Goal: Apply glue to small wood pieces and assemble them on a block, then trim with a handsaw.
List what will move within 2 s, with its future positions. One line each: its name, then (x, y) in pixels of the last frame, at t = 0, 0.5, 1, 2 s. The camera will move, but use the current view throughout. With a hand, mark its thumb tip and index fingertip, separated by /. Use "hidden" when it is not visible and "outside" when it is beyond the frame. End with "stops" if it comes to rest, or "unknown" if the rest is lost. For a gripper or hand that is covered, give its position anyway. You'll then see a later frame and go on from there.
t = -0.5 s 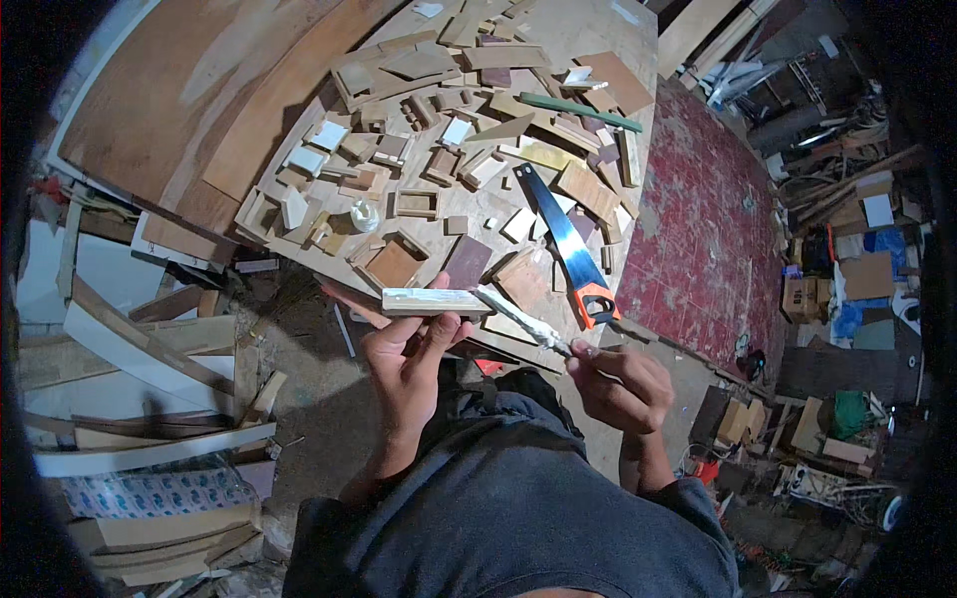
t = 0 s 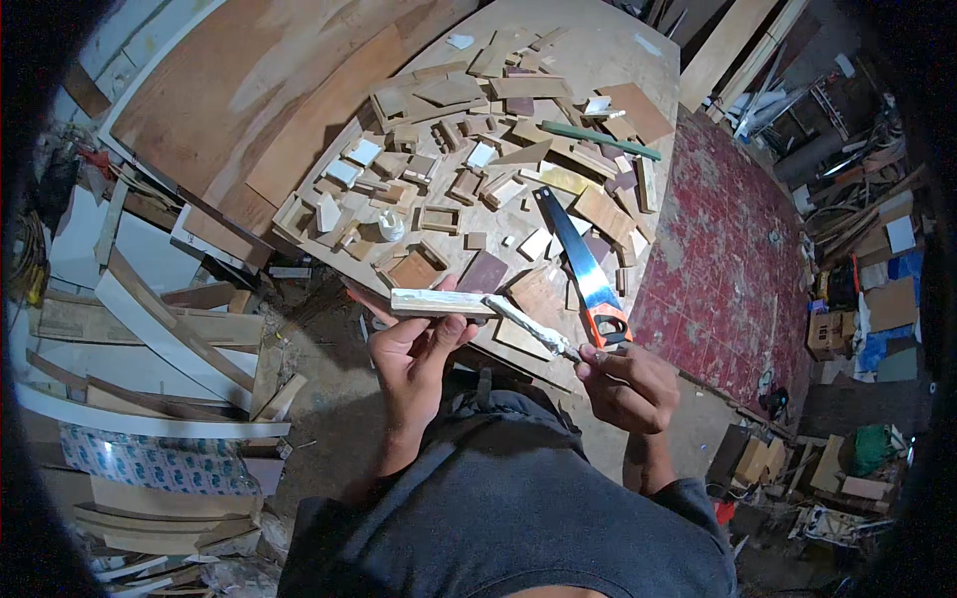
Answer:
small rectangular plywood block: (444, 303) (495, 343) (521, 338) (474, 328)
glue-coated applicator stick: (534, 327) (583, 362) (599, 366) (532, 340)
left hand: (458, 314)/(451, 281) (505, 357)/(502, 322) (512, 348)/(529, 328) (460, 337)/(491, 327)
right hand: (588, 362)/(600, 378) (630, 387)/(639, 393) (647, 386)/(653, 386) (598, 329)/(600, 325)

